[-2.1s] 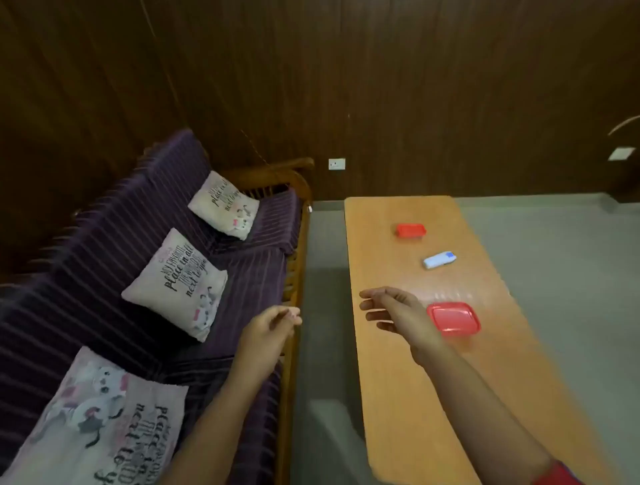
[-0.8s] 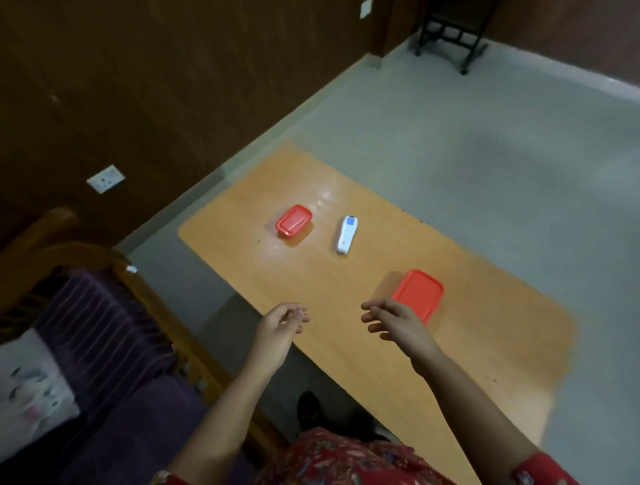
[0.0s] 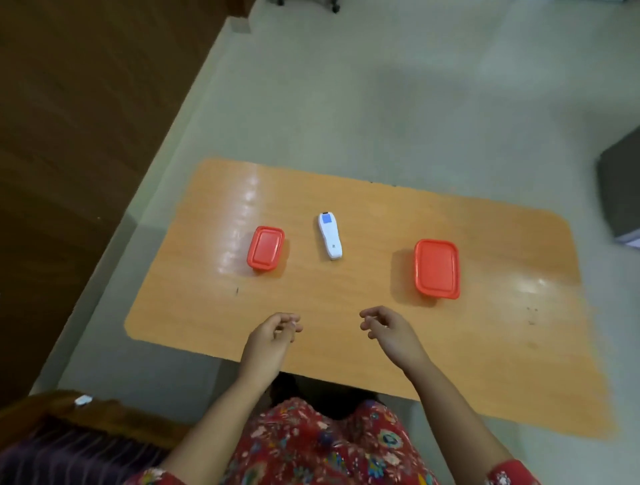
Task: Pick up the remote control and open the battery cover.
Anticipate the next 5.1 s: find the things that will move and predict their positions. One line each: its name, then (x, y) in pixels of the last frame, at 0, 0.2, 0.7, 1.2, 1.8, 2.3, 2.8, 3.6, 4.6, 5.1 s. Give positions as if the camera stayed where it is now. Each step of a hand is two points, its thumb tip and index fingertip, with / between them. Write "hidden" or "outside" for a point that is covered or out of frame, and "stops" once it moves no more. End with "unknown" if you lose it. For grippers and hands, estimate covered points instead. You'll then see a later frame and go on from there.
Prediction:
white remote control: (330, 235) (330, 235) (330, 235) (330, 235) (330, 236) (315, 317) (314, 316) (308, 341) (315, 315) (305, 300)
white battery cover: (333, 248) (333, 248) (333, 248) (333, 248) (334, 249) (326, 339) (322, 320) (293, 340) (318, 321) (311, 333)
left hand: (293, 319)/(302, 318) (294, 324)/(300, 321) (287, 353)/(294, 349) (289, 327)/(294, 319) (289, 299)/(295, 292) (265, 301)/(288, 296) (300, 329)/(296, 326) (279, 295)/(296, 317) (284, 297)/(296, 301) (290, 300)/(293, 299)
right hand: (369, 318)/(359, 317) (343, 319)/(336, 317) (327, 355)/(320, 352) (336, 324)/(338, 312) (328, 254)/(341, 249) (320, 342)/(322, 330) (320, 321)/(318, 312) (294, 343)/(288, 340) (318, 313)/(315, 306) (308, 322)/(319, 307)

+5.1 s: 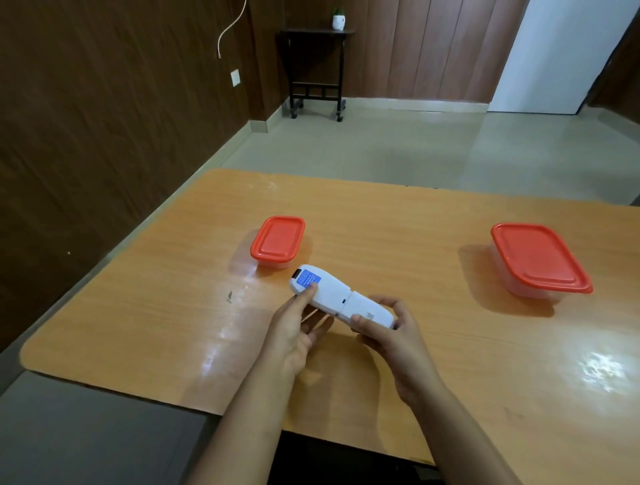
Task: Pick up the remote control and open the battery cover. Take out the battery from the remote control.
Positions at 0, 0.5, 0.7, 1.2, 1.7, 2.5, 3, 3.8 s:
white remote control: (340, 297) (329, 304) (306, 293) (304, 298) (314, 300) (322, 299) (320, 300) (315, 301)
white battery cover: (368, 313) (350, 324) (355, 323) (405, 288) (408, 293) stops
blue battery: hidden hidden (321, 308) (312, 318) (323, 321) (329, 329) (328, 326) (391, 311)
blue battery: hidden hidden (327, 304) (319, 315) (330, 318) (336, 330) (335, 328) (328, 319)
left hand: (318, 287)/(322, 286) (328, 294)/(326, 282) (308, 287)/(303, 276) (297, 283)/(305, 277) (306, 283)/(314, 276) (317, 288)/(330, 281) (313, 286)/(327, 283) (307, 285)/(324, 285)
right hand: (351, 321)/(367, 299) (334, 328)/(355, 306) (338, 326)/(357, 303) (394, 288)/(415, 278) (357, 300)/(363, 284) (318, 334)/(329, 317) (317, 329)/(327, 306) (392, 314)/(386, 313)

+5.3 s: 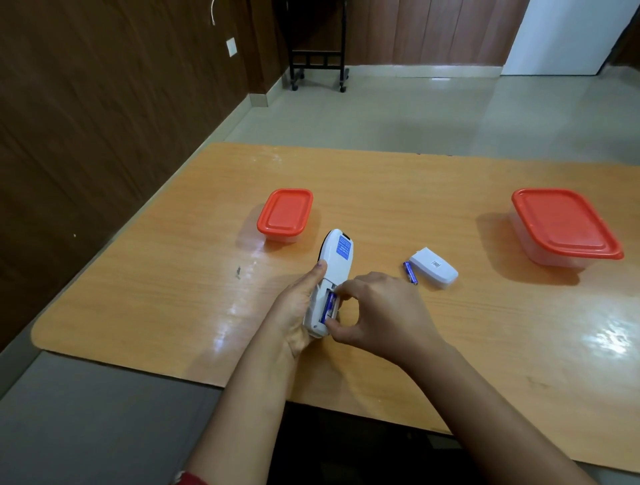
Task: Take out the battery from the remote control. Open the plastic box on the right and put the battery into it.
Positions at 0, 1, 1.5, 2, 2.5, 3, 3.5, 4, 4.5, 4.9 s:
white remote control: (329, 282) (328, 270) (331, 271) (375, 265) (371, 269) (376, 273) stops
blue battery: (328, 307) (398, 270) hidden hidden hidden (406, 273) stops
large clear plastic box: (557, 243) (557, 243) (557, 243) (557, 243) (557, 243) (564, 241) (545, 295) (557, 343) (550, 342) (561, 347)
large red lid: (566, 223) (566, 223) (566, 223) (566, 223) (566, 223) (573, 221) (545, 274) (543, 329) (530, 327) (534, 330)
left hand: (327, 262)/(346, 268) (319, 256)/(329, 252) (321, 258)/(331, 254) (324, 258)/(329, 250) (318, 256)/(330, 250) (376, 256)/(391, 254) (475, 310)/(450, 250) (518, 394)/(468, 281) (514, 389)/(477, 286) (516, 394)/(484, 292)
right hand: (326, 317)/(336, 301) (407, 274)/(399, 271) (357, 273)/(367, 256) (371, 276)/(390, 263) (367, 272)/(388, 261) (566, 243)/(589, 264) (605, 303)/(587, 285) (561, 282)/(557, 299) (562, 282)/(562, 285) (574, 283)/(570, 283)

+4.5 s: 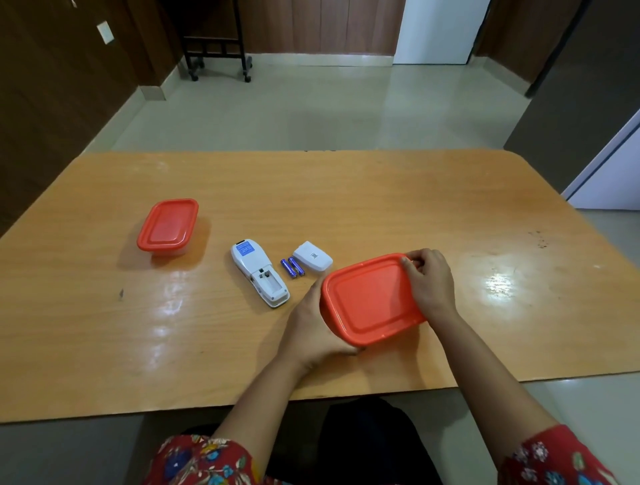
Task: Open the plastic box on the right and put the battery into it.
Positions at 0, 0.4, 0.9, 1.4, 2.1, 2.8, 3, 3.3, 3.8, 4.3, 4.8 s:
blue battery: (296, 266) (296, 266) (296, 266) (296, 266) (296, 266) (289, 259) (287, 264) (320, 253) (362, 301) (350, 297) hidden
blue battery: (289, 268) (289, 268) (289, 268) (289, 268) (289, 268) (278, 264) (273, 268) (299, 258) (355, 315) stops
large clear plastic box: (372, 310) (375, 313) (364, 309) (365, 305) (377, 303) (355, 297) (355, 297) (355, 297) (370, 301) (362, 295) (345, 300)
large red lid: (373, 298) (375, 300) (366, 296) (377, 285) (406, 250) (407, 251) (407, 251) (407, 251) (407, 251) (393, 244) (363, 276)
left hand: (366, 349)/(339, 270) (367, 352)/(344, 275) (376, 347)/(335, 276) (372, 341)/(342, 292) (369, 349)/(314, 262) (241, 304)/(227, 279) (238, 303)/(229, 280) (249, 302)/(234, 274) (366, 342)/(309, 267) (344, 338)/(304, 272) (298, 313)/(291, 284)
right hand: (404, 256)/(407, 258) (410, 256)/(411, 255) (386, 239)/(395, 250) (411, 220)/(414, 242) (448, 252)/(438, 257) (288, 256)/(297, 259) (288, 266)/(298, 262) (321, 262)/(324, 263) (361, 293)/(367, 296) (380, 266)/(420, 246) (392, 317)/(361, 247)

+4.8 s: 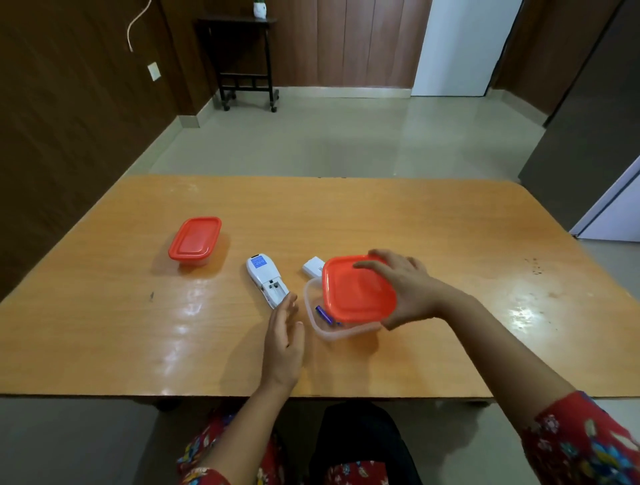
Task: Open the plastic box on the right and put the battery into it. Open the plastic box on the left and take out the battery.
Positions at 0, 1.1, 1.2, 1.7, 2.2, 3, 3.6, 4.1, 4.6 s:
large clear plastic box: (342, 310) (354, 313) (354, 314) (357, 315) (418, 269) (490, 200) (488, 198) stops
large red lid: (359, 290) (355, 303) (355, 304) (357, 303) (420, 254) (494, 188) (493, 185) stops
left hand: (300, 319)/(295, 294) (308, 276)/(309, 290) (309, 277)/(310, 291) (309, 283)/(308, 291) (377, 253)/(374, 243) (423, 221)/(424, 211) (424, 221)/(425, 210) (418, 220)/(415, 209) (331, 281)/(339, 274)
right hand: (383, 328)/(358, 264) (385, 269)/(384, 284) (385, 271)/(385, 284) (398, 265)/(391, 288) (440, 266)/(447, 269) (523, 196)/(517, 197) (520, 192)/(515, 193) (493, 202)/(487, 205) (399, 277)/(386, 273)

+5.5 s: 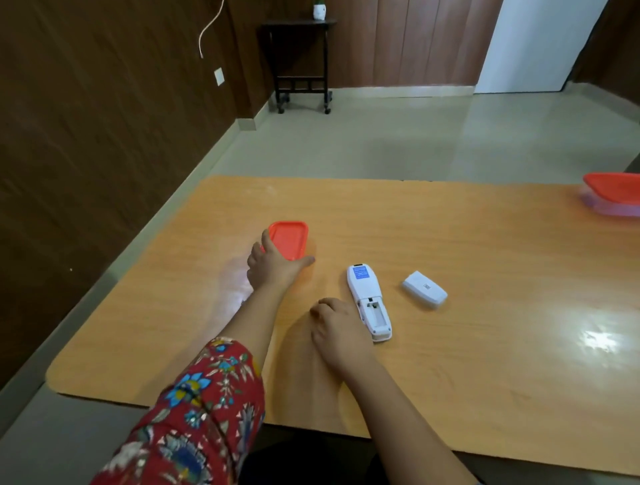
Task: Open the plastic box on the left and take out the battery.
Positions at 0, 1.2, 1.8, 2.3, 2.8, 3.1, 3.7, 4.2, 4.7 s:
small plastic box with red lid: (286, 243) (278, 332) (277, 330) (289, 328) (291, 324) (292, 321) (289, 320) (298, 323) (285, 321)
left hand: (313, 258)/(264, 231) (283, 373)/(247, 311) (286, 366)/(250, 314) (313, 354)/(273, 280) (309, 347)/(280, 295) (312, 340)/(280, 293) (305, 335)/(284, 299) (315, 351)/(286, 293) (315, 345)/(273, 297)
right hand: (319, 320)/(313, 304) (301, 313)/(306, 303) (305, 310)/(306, 293) (314, 300)/(309, 291) (320, 321)/(309, 317) (306, 312)/(312, 294) (296, 308)/(289, 293) (307, 299)/(310, 311) (317, 311)/(303, 310)

